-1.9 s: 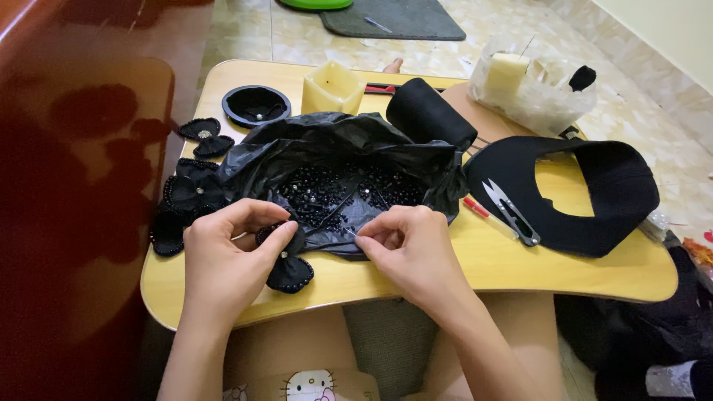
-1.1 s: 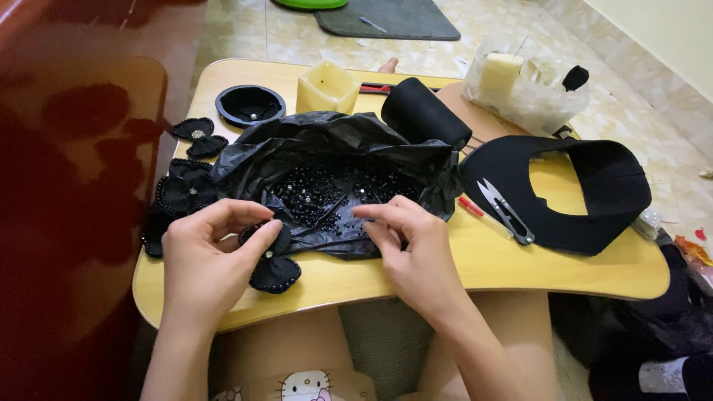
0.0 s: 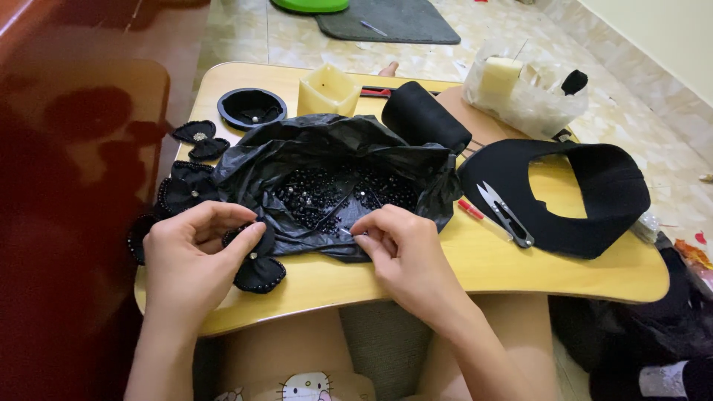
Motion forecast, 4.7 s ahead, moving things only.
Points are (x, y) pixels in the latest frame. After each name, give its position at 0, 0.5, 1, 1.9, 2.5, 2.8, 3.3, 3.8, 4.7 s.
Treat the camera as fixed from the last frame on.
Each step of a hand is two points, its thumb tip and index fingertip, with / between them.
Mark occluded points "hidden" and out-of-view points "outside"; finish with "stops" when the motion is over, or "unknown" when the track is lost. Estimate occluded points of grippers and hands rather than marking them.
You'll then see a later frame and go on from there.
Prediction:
sewing needle with thread: (346, 232) (347, 232) (344, 225) (339, 234) (336, 234) (341, 231) (369, 183) (346, 209) (357, 212)
right hand: (361, 242)/(351, 236) (362, 244)/(352, 238) (359, 234)/(350, 232) (352, 239)/(346, 240) (348, 242)/(344, 237) (346, 240)/(340, 231) (382, 199)/(368, 189) (358, 217)/(349, 215) (368, 219)/(360, 215)

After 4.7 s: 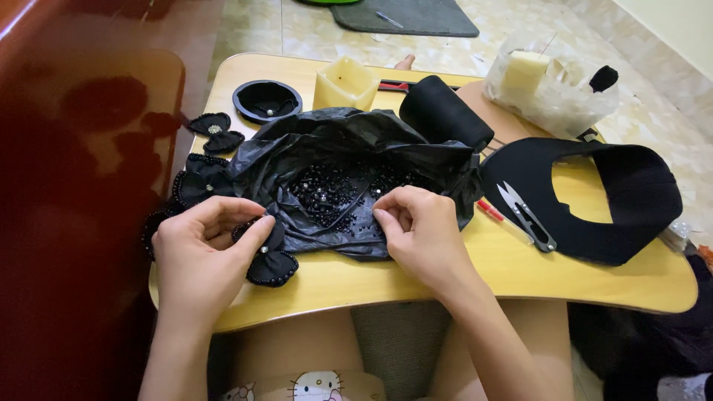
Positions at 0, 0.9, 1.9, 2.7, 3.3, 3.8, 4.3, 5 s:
black beaded fabric bow: (264, 251) (264, 250) (271, 256) (279, 277) (288, 302) (391, 336) (398, 371) (401, 372)
left hand: (263, 225)/(258, 208) (261, 224)/(258, 206) (271, 231)/(272, 215) (347, 225)/(361, 215) (426, 285)/(447, 291) (389, 304)/(395, 318) (424, 330)/(429, 343) (450, 395)/(426, 282)
right hand: (382, 216)/(374, 211) (385, 214)/(378, 210) (378, 213)/(365, 201) (399, 223)/(384, 207) (431, 266)/(431, 252) (523, 255)/(519, 247) (437, 336)/(430, 335) (446, 297)/(433, 318)

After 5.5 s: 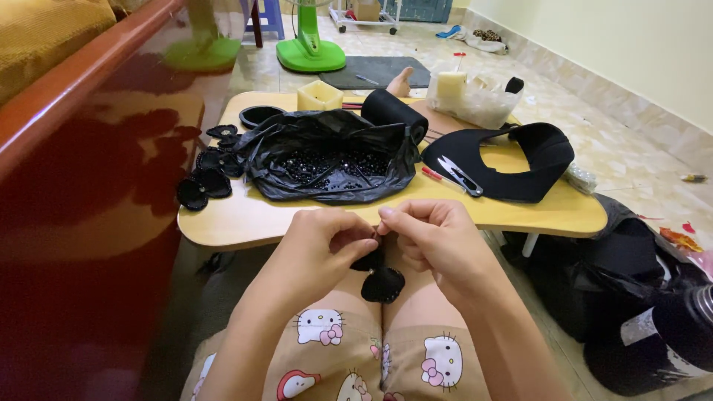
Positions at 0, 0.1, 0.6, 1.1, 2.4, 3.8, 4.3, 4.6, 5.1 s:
black beaded fabric bow: (375, 270) (379, 269) (366, 252) (371, 250) (379, 243) (333, 218) (350, 227) stops
left hand: (368, 249)/(376, 242) (369, 248)/(378, 243) (361, 230)/(365, 224) (366, 226)/(372, 217) (369, 218)/(375, 211) (318, 197)/(324, 195) (340, 199)/(345, 200) (341, 198)/(347, 201) (345, 200)/(351, 203)
right hand: (380, 214)/(381, 232) (379, 213)/(378, 229) (373, 228)/(378, 231) (382, 226)/(386, 223) (386, 215)/(388, 207) (407, 178)/(391, 189) (364, 214)/(349, 212) (366, 213)/(352, 209) (369, 216)/(356, 209)

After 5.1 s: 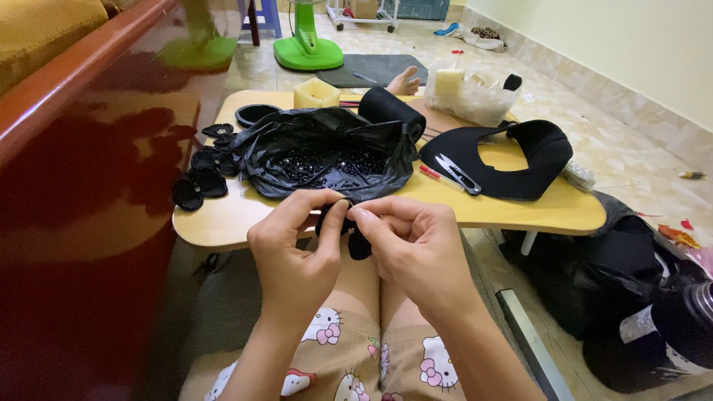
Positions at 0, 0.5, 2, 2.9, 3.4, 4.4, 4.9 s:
black beaded fabric bow: (350, 231) (349, 232) (355, 264) (344, 242) (340, 242) (345, 253) (347, 253)
sewing needle with thread: (351, 205) hidden hidden hidden hidden (377, 225) (376, 229)
left hand: (341, 200)/(348, 202) (344, 201)/(353, 207) (360, 239)/(369, 239) (358, 222)/(358, 215) (352, 220)/(353, 218) (364, 229)/(361, 233) (366, 230)/(362, 237)
right hand: (366, 215)/(353, 208) (365, 210)/(354, 216) (364, 228)/(363, 231) (365, 214)/(364, 223) (380, 196)/(369, 208) (378, 217)/(377, 215) (375, 220)/(374, 218)

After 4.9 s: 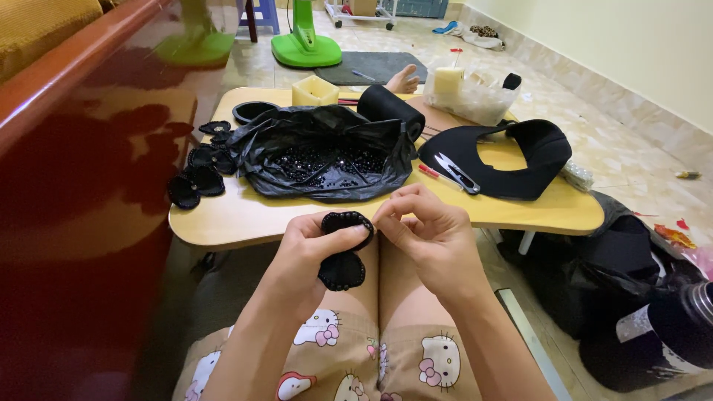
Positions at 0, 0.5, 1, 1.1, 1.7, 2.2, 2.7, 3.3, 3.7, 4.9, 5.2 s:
black beaded fabric bow: (344, 252) (343, 247) (336, 261) (323, 263) (330, 262) (331, 264) (331, 266) (329, 263) (327, 245) (319, 233) (313, 230)
sewing needle with thread: (374, 227) hidden hidden hidden (367, 240) (369, 244) (369, 250) (358, 238) hidden hidden (353, 205)
left hand: (364, 229)/(360, 235) (363, 226)/(357, 232) (354, 246)/(345, 256) (342, 249)/(332, 262) (354, 250)/(337, 262) (357, 252)/(338, 264) (359, 254)/(335, 267) (357, 246)/(338, 262) (347, 225)/(340, 243) (327, 213)/(332, 222) (316, 207)/(319, 212)
right hand: (373, 218)/(372, 216) (373, 220)/(370, 205) (419, 194)/(419, 182) (458, 174)/(455, 171) (378, 228)/(367, 229) (377, 232)/(370, 238) (376, 239)/(368, 246) (371, 237)/(355, 236) (348, 254)/(346, 234) (360, 223)/(359, 220) (361, 217)/(355, 226)

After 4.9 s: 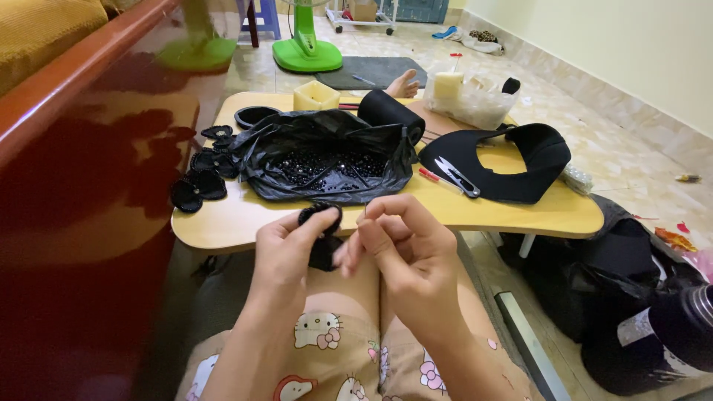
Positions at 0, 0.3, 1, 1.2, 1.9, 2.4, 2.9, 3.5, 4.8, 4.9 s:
black beaded fabric bow: (321, 236) (315, 233) (360, 239) (368, 244) (358, 274) (358, 273) (336, 258) (288, 208) (278, 221) (278, 221)
sewing needle with thread: hidden (355, 209) hidden hidden hidden hidden hidden hidden (321, 174) (320, 175)
left hand: (329, 216)/(333, 225) (318, 210)/(321, 215) (361, 216)/(363, 207) (364, 227)/(366, 207) (360, 247)/(360, 241) (357, 248)/(359, 240) (337, 234)/(337, 228) (282, 194)/(280, 187) (277, 162)/(273, 152) (276, 162)/(272, 153)
right hand: (362, 227)/(361, 223) (363, 220)/(356, 229) (364, 220)/(365, 213) (373, 228)/(372, 224) (365, 240)/(375, 264) (371, 226)/(379, 258) (407, 198)/(384, 211) (362, 156)/(359, 156) (330, 179)/(327, 178) (331, 180)/(327, 179)

